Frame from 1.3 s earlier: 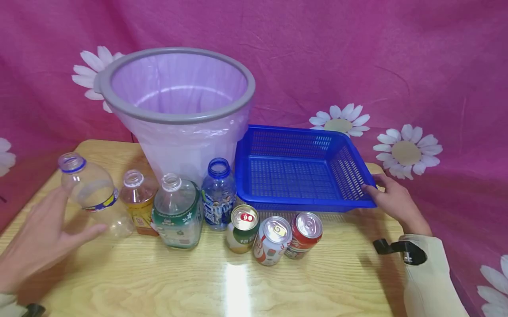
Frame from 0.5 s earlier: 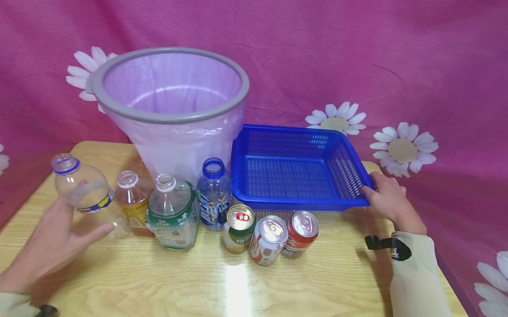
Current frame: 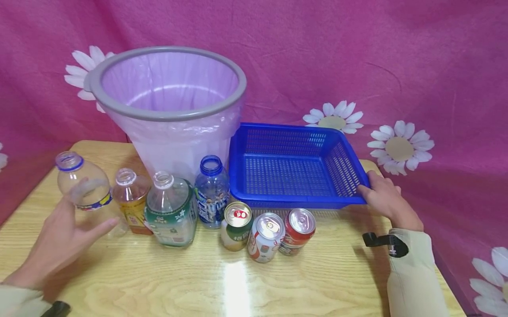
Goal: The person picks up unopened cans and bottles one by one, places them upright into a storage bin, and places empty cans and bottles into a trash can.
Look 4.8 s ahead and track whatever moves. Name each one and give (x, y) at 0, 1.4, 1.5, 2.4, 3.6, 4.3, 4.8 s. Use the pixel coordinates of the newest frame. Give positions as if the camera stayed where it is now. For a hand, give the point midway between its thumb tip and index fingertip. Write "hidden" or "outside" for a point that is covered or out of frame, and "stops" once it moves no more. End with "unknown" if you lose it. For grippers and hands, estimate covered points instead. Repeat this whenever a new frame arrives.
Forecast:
clear plastic bottle with blue label and blue neck ring: (90, 195) (87, 198) (86, 199) (83, 201) (77, 188) (50, 167) (32, 146)
left hand: (117, 197) (102, 188) (103, 188) (108, 191) (101, 178) (77, 161) (64, 138)

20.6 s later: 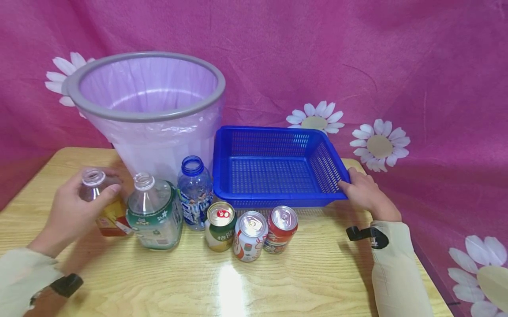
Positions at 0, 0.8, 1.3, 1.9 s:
plastic tea bottle with yellow-orange label: (106, 204) (83, 195) (67, 184) (63, 172)
left hand: (126, 180) (102, 172) (88, 161) (87, 152)

